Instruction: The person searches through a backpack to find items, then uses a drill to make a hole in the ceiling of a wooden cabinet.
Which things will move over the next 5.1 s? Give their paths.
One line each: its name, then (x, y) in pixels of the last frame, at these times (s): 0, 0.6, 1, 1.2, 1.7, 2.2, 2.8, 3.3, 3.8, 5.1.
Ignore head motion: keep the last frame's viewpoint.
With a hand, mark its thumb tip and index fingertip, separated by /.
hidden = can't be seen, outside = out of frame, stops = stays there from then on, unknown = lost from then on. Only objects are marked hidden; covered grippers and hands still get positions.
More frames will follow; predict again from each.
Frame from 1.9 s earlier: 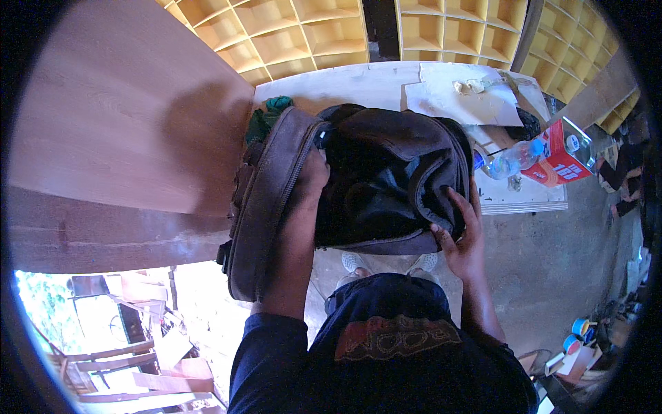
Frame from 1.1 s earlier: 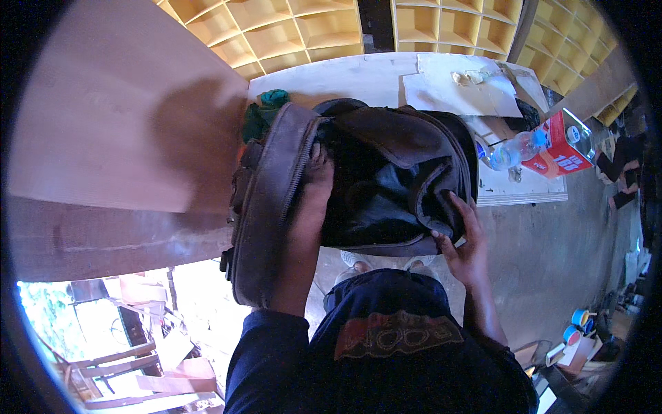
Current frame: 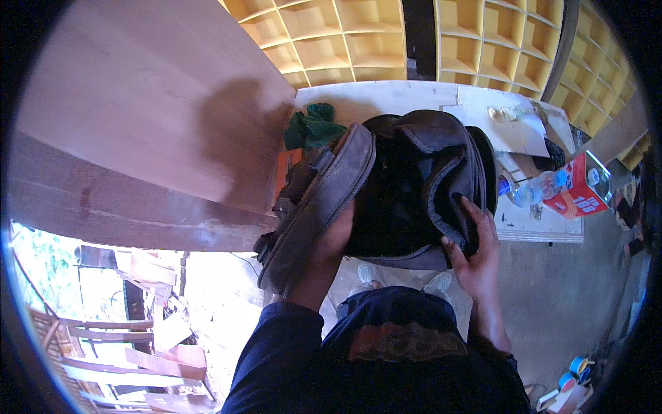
dark brown backpack: (385, 194) (385, 194) (386, 195) (384, 197) (387, 195) (386, 199) (390, 203) (388, 201) (378, 198) (347, 206)
masking tape roll bunched with flat tools: hidden hidden hidden hidden hidden hidden hidden hidden (372, 193) (347, 168)
left hand: (352, 190)/(353, 179) (362, 169)/(363, 163) (367, 159)/(370, 157) (365, 167)/(368, 167) (374, 166)/(375, 168) (352, 174)/(354, 161) (355, 197)/(351, 175) (368, 189)/(361, 160) (361, 190)/(344, 145) (329, 164)/(313, 130)
right hand: (452, 242)/(468, 202) (453, 250)/(469, 211) (454, 250)/(470, 211) (453, 250)/(469, 212) (453, 250)/(469, 212) (452, 250)/(470, 213) (447, 254)/(466, 214) (437, 251)/(458, 209) (450, 245)/(468, 206) (456, 300)/(449, 280)

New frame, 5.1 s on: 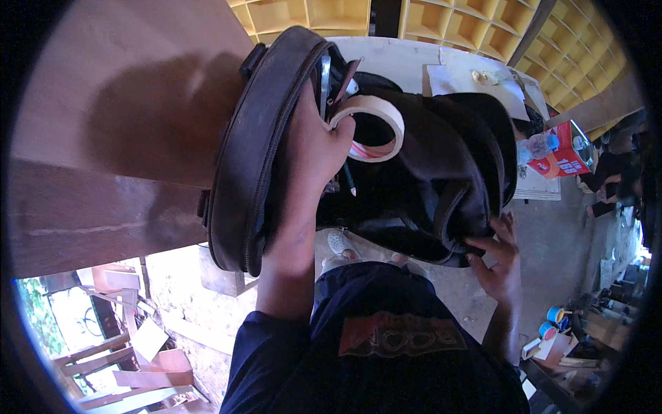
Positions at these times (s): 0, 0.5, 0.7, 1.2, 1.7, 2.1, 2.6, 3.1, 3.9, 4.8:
dark brown backpack: (360, 166) (360, 160) (348, 165) (357, 161) (354, 168) (355, 170) (355, 172) (354, 173) (350, 174) (343, 177)
masking tape roll bunched with flat tools: (360, 119) (356, 115) (340, 109) (349, 112) (348, 124) (346, 128) (345, 134) (338, 132) stops
left hand: (337, 114)/(316, 72) (336, 113)/(303, 63) (323, 109)/(289, 67) (332, 115)/(300, 72) (334, 123)/(304, 80) (328, 125)/(301, 81) (327, 131)/(301, 84) (322, 129)/(297, 83) (321, 128)/(294, 83) (320, 130)/(289, 86)
right hand: (476, 260)/(471, 240) (378, 208)/(379, 197) (369, 230)/(381, 228) (380, 212)/(387, 212) (369, 161)/(369, 163) (363, 155)/(357, 155) (356, 144)/(350, 142) (362, 142)/(356, 135) (357, 154)/(349, 142) (364, 151)/(367, 135)

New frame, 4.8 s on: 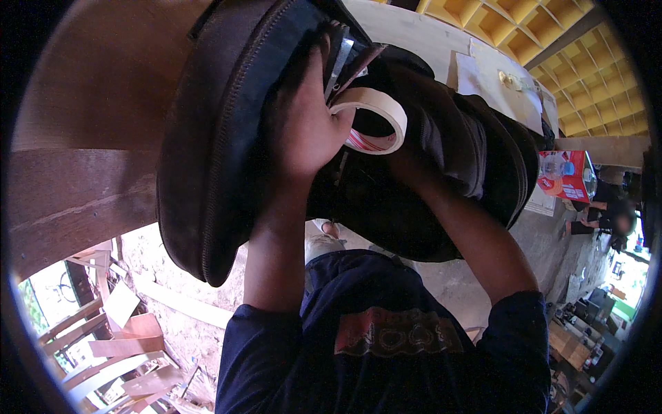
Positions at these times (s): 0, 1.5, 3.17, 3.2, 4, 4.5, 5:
masking tape roll bunched with flat tools: (362, 110) (351, 94) (353, 101) (353, 101) (353, 105) (352, 103) (356, 95)
left hand: (343, 104)/(314, 41) (334, 88)/(307, 30) (337, 94)/(323, 21) (336, 94)/(325, 21) (339, 99)/(327, 24) (337, 95)/(325, 21) (341, 87)/(326, 13)
right hand: (378, 132)/(381, 113) (378, 168)/(377, 163) (397, 135)/(395, 125) (398, 134)/(395, 124) (394, 131)/(395, 110) (387, 137)/(392, 118) (366, 173)/(358, 152)

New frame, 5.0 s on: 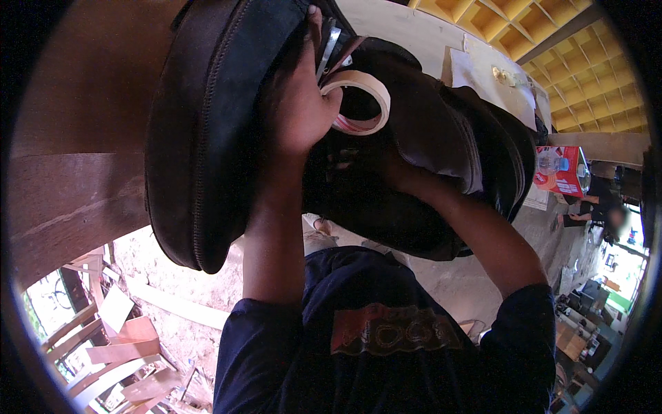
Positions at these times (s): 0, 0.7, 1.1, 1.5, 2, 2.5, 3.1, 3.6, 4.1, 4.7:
dark brown backpack: (346, 147) (339, 148) (336, 146) (336, 146) (333, 145) (330, 141) stops
masking tape roll bunched with flat tools: (350, 92) (354, 92) (347, 90) (344, 91) (341, 92) (338, 86) stops
left hand: (333, 84)/(319, 8) (338, 84)/(315, 4) (330, 80)/(306, 5) (329, 85)/(310, 15) (325, 87)/(306, 16) (319, 81)/(301, 5) (320, 82)/(301, 12) stops
right hand: (359, 171)/(351, 150) (392, 129)/(392, 109) (381, 155)/(377, 139) (384, 131)/(384, 119) (385, 132)/(385, 121) (384, 128)/(384, 116) (376, 121)/(377, 108) (363, 115)/(365, 101) (377, 109)/(379, 95) (367, 106)/(369, 91)

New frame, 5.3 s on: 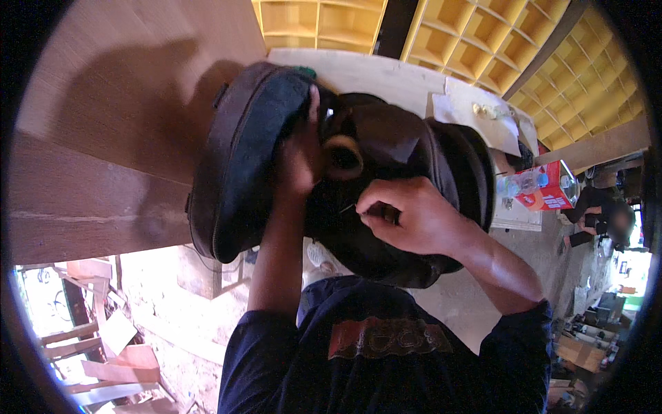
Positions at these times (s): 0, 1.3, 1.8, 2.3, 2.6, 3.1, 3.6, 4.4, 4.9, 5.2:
thin drill bit: (350, 208) (518, 238) (488, 266) (478, 266) (484, 211) (477, 230) (468, 223) (490, 232) (473, 292) (409, 341)
small metal bit piece: hidden (480, 293) (476, 265) (467, 263) (453, 250) (453, 248) (436, 243) (444, 261) (446, 307) (392, 364)
left hand: (323, 143)/(314, 93) (480, 303)/(486, 262) (478, 268)/(477, 260) (465, 262)/(465, 257) (453, 250)/(455, 247) (451, 243)/(455, 245) (436, 233)/(440, 237) (444, 256)/(449, 249) (443, 309)/(455, 295) (389, 363)/(402, 345)
right hand: (373, 218)/(368, 206) (523, 238)/(520, 234) (490, 272)/(494, 266) (484, 270)/(484, 262) (485, 220)/(485, 215) (479, 237)/(481, 234) (470, 229)/(473, 224) (495, 233)/(493, 232) (479, 291)/(475, 291) (418, 339)/(414, 334)

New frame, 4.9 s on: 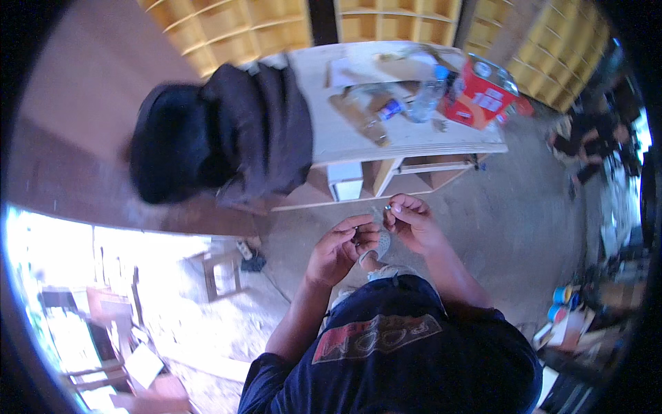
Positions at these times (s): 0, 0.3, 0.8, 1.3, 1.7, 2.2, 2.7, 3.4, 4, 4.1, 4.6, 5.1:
thin drill bit: (388, 209) (320, 275) (252, 332) (196, 281) (165, 278) (178, 300) (173, 294) hidden hidden hidden hidden hidden
small metal bit piece: (356, 232) (304, 304) (257, 336) (209, 311) (171, 289) hidden hidden hidden hidden hidden hidden hidden
red corded electric drill: hidden hidden (143, 202) (143, 202) (143, 202) (143, 202) (143, 202) (143, 202) (144, 192) (143, 192) (154, 186) (140, 185)
left hand: (347, 231)/(368, 218) (295, 298)/(308, 278) (253, 336)/(258, 330) (205, 313)/(209, 309) (167, 291)/(170, 289) (151, 227)/(153, 226) (149, 201)/(153, 200) (146, 215)/(145, 211) (147, 211)/(147, 210) (145, 211)/(145, 209) (147, 210)/(147, 208) (132, 211)/(133, 208)
right hand: (396, 206)/(391, 208) (327, 270)/(321, 265) (257, 330)/(251, 329) (200, 281)/(200, 280) (167, 278)/(169, 276) (178, 303)/(180, 300) (173, 298)/(176, 295) (154, 237)/(160, 235) (153, 205)/(166, 197) (151, 204)/(165, 195) (161, 194)/(175, 190) (151, 182)/(153, 182)

